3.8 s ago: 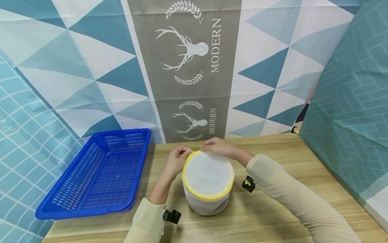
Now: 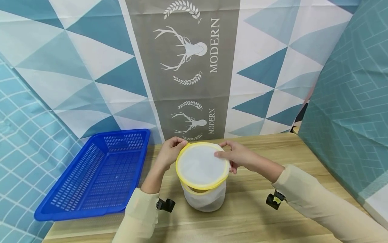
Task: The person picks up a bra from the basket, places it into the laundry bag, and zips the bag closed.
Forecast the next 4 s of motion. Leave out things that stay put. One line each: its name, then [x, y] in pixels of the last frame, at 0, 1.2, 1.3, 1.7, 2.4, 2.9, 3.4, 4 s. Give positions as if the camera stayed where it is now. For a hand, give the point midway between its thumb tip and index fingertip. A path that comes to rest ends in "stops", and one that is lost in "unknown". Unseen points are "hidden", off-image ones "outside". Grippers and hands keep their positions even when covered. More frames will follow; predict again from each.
left hand: [183, 144] [196, 143] [196, 143] [194, 144] stops
right hand: [213, 154] [199, 147] [199, 148] [203, 148] [198, 147] stops

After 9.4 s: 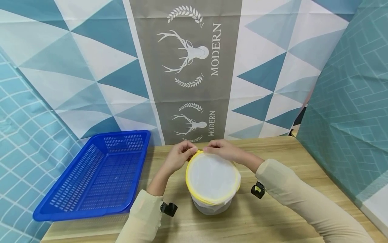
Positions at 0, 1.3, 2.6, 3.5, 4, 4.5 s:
left hand: [194, 151] [194, 151] [204, 149] stops
right hand: [201, 152] [203, 152] [207, 154] stops

